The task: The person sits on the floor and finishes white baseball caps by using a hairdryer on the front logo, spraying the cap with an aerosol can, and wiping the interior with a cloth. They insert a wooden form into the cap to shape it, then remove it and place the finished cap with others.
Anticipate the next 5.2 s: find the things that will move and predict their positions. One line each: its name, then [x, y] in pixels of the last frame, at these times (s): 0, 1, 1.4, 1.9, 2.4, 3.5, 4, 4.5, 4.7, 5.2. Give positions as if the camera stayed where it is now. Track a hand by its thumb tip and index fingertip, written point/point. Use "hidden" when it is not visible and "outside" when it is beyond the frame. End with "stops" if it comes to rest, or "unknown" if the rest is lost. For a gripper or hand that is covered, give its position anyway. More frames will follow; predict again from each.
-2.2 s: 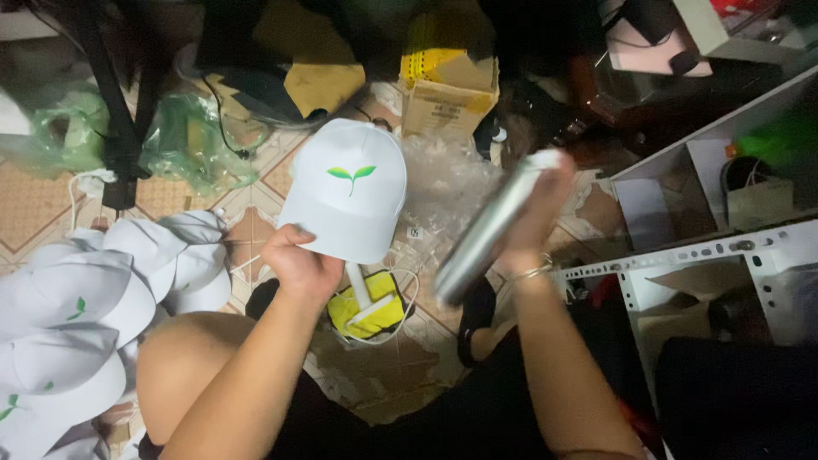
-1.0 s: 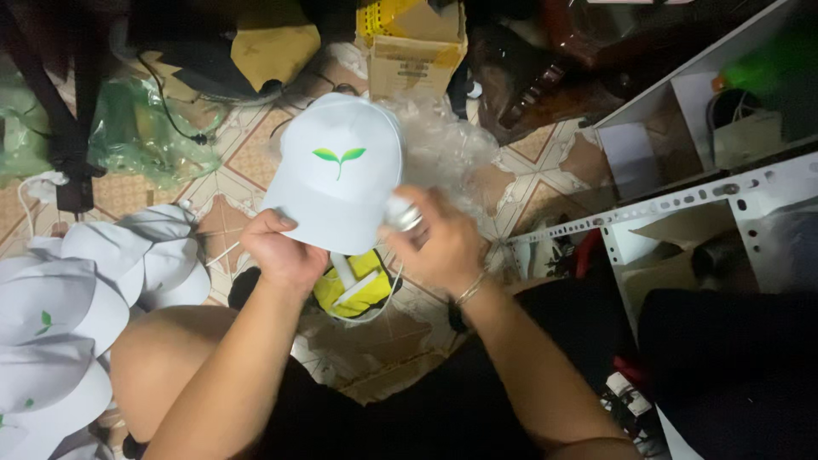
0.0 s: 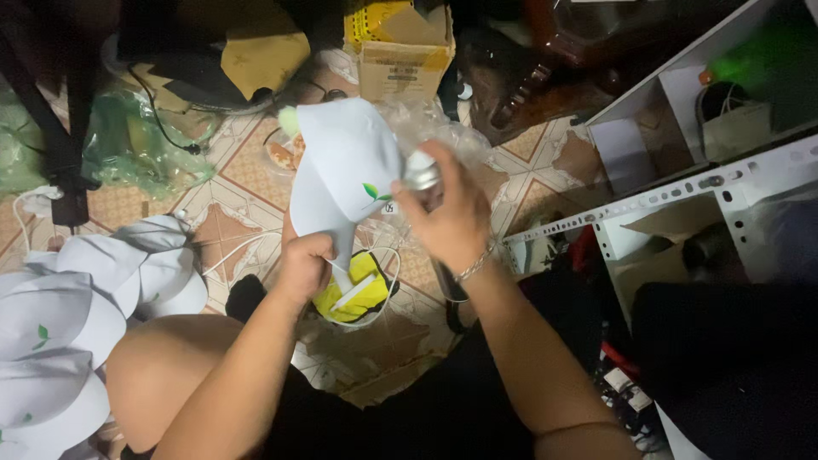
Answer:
white cap with green sprout logo: [343, 172] [319, 168] [313, 183] [314, 183] [388, 310] [522, 360] [480, 416] [411, 407] [397, 402] [340, 343]
silver aerosol can: [423, 176] [404, 225] [423, 289] [413, 324] hidden hidden hidden hidden hidden hidden
bundle of brown and green cloths: [286, 138] [271, 152] [284, 175] [302, 209] [322, 247] [270, 353] hidden hidden hidden [396, 290]
left hand: [327, 248]/[328, 201] [332, 238]/[311, 184] [290, 231]/[293, 200] [294, 229]/[296, 189] outside/[372, 361] [343, 409]/[330, 385] outside/[439, 389] [337, 387]/[395, 352] [309, 378]/[370, 333] [202, 374]/[301, 284]
right hand: [390, 199]/[418, 159] [381, 232]/[393, 197] [396, 276]/[407, 242] [382, 257]/[399, 241] [474, 372]/[481, 345] [607, 379]/[605, 359] outside outside outside [395, 448]/[360, 446]

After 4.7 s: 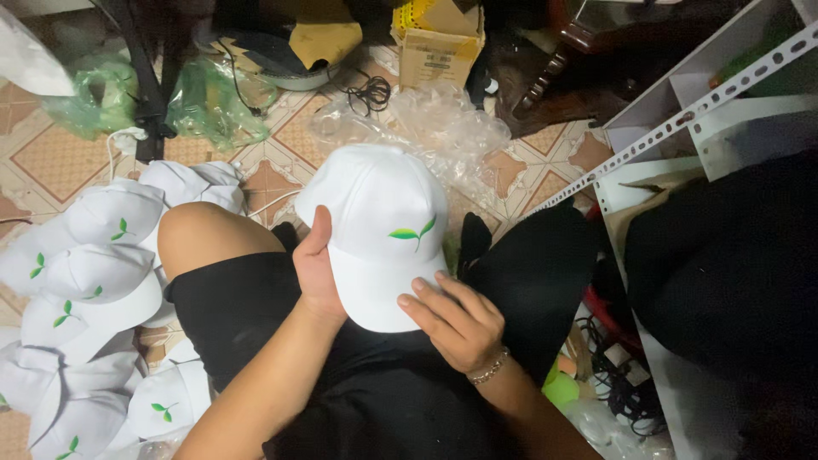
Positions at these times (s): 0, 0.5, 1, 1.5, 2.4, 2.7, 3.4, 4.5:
white cap with green sprout logo: [380, 234] [342, 169] [348, 128] [417, 125] [227, 103] [183, 122] [226, 107] [305, 86]
left hand: [316, 209]/[367, 193] [240, 189]/[319, 139] [340, 184]/[358, 118] [349, 175]/[328, 146] [209, 106]/[205, 104] [162, 109]/[157, 108] [198, 99]/[201, 103] [303, 162]/[308, 163]
right hand: [416, 308]/[406, 295] [373, 250]/[346, 228] [411, 206]/[416, 190] [436, 203]/[442, 180] [367, 230]/[367, 192] [324, 269]/[313, 262] [366, 288]/[368, 278] [459, 166]/[459, 154]

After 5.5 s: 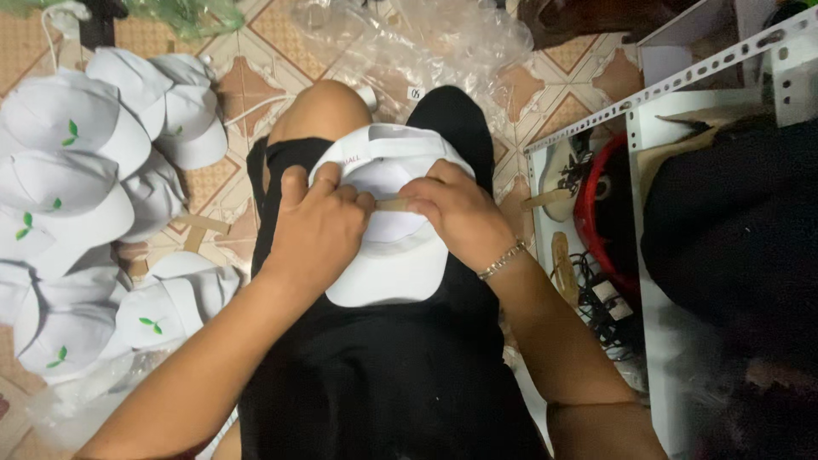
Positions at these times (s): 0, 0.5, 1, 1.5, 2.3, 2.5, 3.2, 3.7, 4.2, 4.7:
white cap with green sprout logo: [390, 215] [390, 205] [394, 214] [393, 217] [390, 210] [388, 212] [384, 210] [378, 224] [375, 234] [373, 233]
brown cardboard strip: [392, 204] [388, 220] [394, 234] [391, 241] hidden hidden [399, 233] [383, 234] [385, 237] [387, 240]
left hand: [360, 206]/[357, 201] [359, 250]/[353, 239] [370, 244]/[358, 231] [375, 248]/[372, 242] [378, 263]/[374, 247] [377, 251]/[369, 240] [314, 193]/[310, 153] [318, 224]/[347, 201] [324, 244]/[353, 222] [291, 220]/[321, 194]
right hand: [412, 206]/[404, 196] [405, 212]/[406, 212] [403, 229]/[407, 228] [393, 240]/[411, 235] [392, 259]/[396, 248] [390, 261]/[388, 239] [449, 190]/[464, 158] [449, 198]/[434, 196] [415, 238]/[397, 232] [424, 222]/[409, 210]

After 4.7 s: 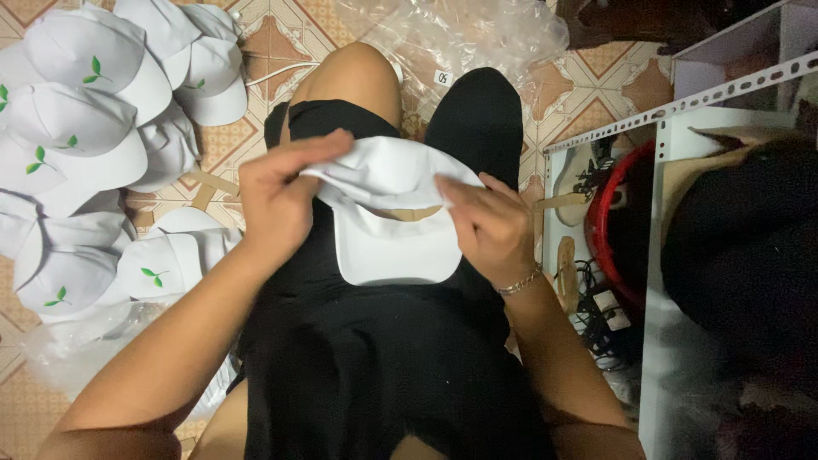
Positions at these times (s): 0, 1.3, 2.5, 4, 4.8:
white cap with green sprout logo: [396, 204] [386, 168] [404, 236] outside hidden
left hand: [316, 179]/[351, 156] [394, 266]/[380, 184] [363, 175]/[391, 158] outside [134, 77]/[133, 69]
right hand: [448, 202]/[435, 187] [480, 237]/[492, 191] [514, 177]/[452, 175] [534, 121]/[539, 113] [398, 192]/[381, 174]

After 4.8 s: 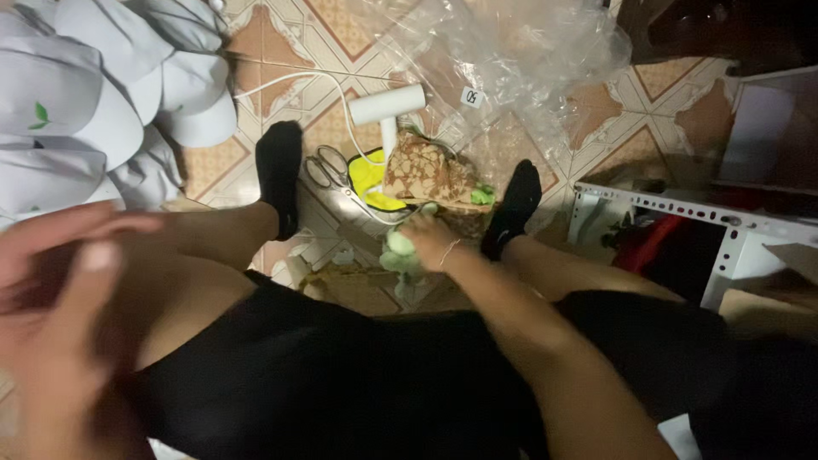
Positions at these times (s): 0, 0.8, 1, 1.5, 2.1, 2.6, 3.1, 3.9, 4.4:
clear plastic bag: [96, 458] [96, 458] [63, 458] outside outside outside [543, 437] outside outside
stack of nested white caps: [188, 417] [188, 417] [141, 429] [169, 437] outside [422, 356] [390, 309] [376, 417] [418, 457]
left hand: [109, 252]/[108, 233] [85, 389]/[82, 382] [178, 410]/[127, 417] outside outside outside [295, 363]/[304, 310] outside unknown
right hand: [422, 256]/[404, 232] [448, 196]/[450, 174] [470, 208]/[475, 183] [479, 233]/[481, 206] [508, 320]/[511, 298] outside [680, 404]/[686, 381] [603, 396]/[574, 365] outside/[609, 425]

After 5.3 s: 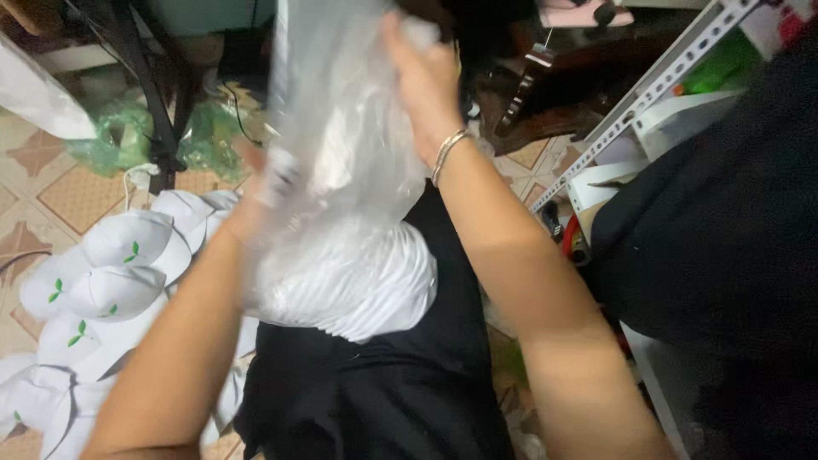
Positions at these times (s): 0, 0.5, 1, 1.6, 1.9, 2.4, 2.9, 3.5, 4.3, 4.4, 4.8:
clear plastic bag: [343, 147] [516, 105] [435, 165] [406, 144] stops
stack of nested white caps: [339, 281] [339, 281] [338, 256] [331, 252] [324, 267] [323, 272] [372, 265] [346, 251] [307, 244] [270, 230] [240, 171]
smaller stack of nested white caps: hidden hidden hidden hidden hidden hidden hidden [389, 325] [424, 290] [469, 263] [501, 162]
left hand: [328, 153]/[325, 125] [308, 115]/[317, 91] [324, 206]/[338, 193] [282, 197]/[298, 189] [159, 275]/[268, 255] [270, 284]/[270, 253] [323, 299]/[325, 264] [308, 230]/[307, 212] [269, 222]/[262, 216] [225, 212]/[227, 205] [189, 161]/[200, 164]
right hand: [379, 27]/[391, 69] [526, 135]/[545, 135] [456, 178]/[462, 182] [429, 195]/[426, 183] [392, 280]/[405, 212] [378, 341]/[408, 238] [426, 347]/[422, 232] [420, 363]/[411, 242] [452, 330]/[471, 277] [509, 266]/[532, 227] [541, 167]/[538, 171]

